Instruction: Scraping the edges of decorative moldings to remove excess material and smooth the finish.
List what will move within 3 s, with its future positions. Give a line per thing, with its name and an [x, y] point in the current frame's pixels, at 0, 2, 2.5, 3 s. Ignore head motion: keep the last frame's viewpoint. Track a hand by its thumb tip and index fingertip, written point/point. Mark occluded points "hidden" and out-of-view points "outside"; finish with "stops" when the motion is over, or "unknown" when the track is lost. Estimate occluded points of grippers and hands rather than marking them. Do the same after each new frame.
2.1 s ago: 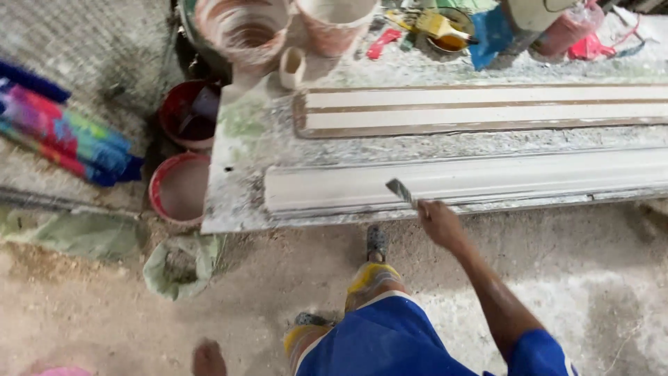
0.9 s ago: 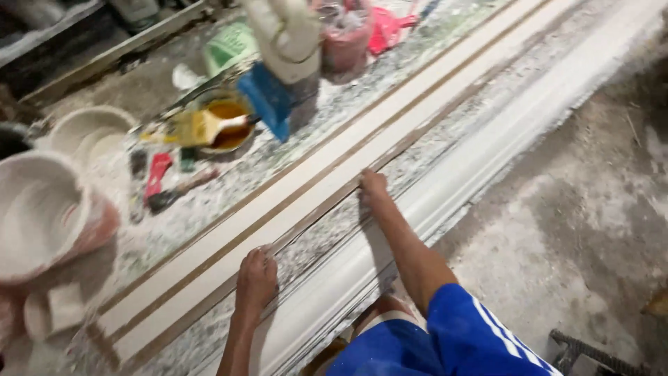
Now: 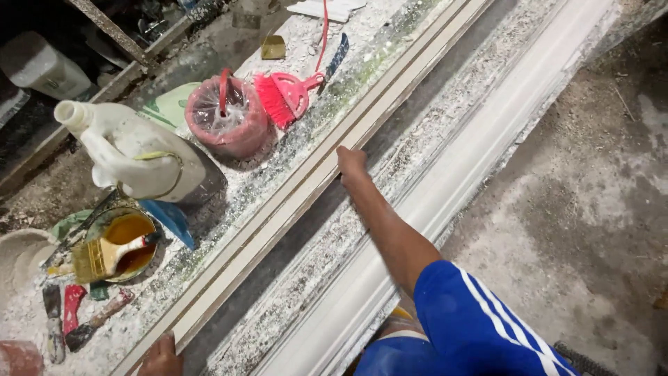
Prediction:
long brown molding mold with gray back: [311, 180] [354, 133] [348, 138] [245, 274]
right hand: [341, 149]/[343, 156] [314, 183]/[322, 160] [272, 188]/[278, 176] outside

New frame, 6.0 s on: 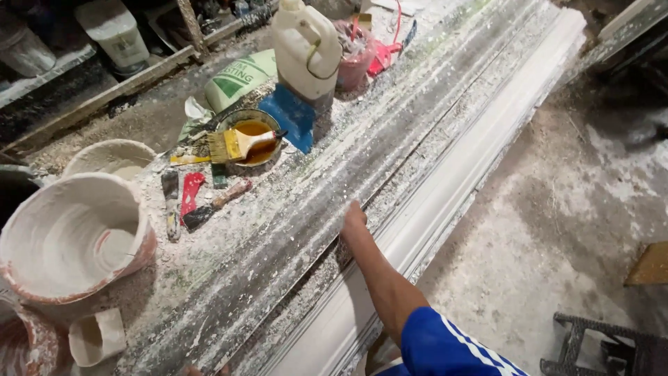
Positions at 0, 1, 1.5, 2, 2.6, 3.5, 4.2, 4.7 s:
long brown molding mold with gray back: [339, 188] [344, 188] [347, 170] [337, 163] [335, 146] [342, 120] [306, 146] [306, 143]
right hand: [343, 223]/[346, 220] [354, 203]/[355, 216] [338, 182]/[333, 193] [343, 145]/[337, 160] [342, 120]/[345, 131] [364, 78]/[364, 84] [355, 73]/[355, 78] [370, 76]/[372, 84]

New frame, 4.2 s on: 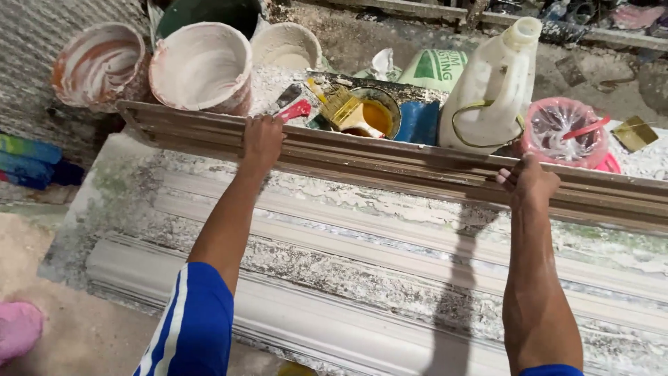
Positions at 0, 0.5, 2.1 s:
long brown molding mold with gray back: [397, 164] [395, 162] [456, 170]
narrow white plaster molding strip: [386, 251] [386, 251] [491, 256]
left hand: [286, 138]/[279, 118] [281, 140]/[282, 118] [275, 216]/[279, 184]
right hand: [525, 158]/[522, 164] [539, 178]/[530, 187] [634, 277]/[654, 291]

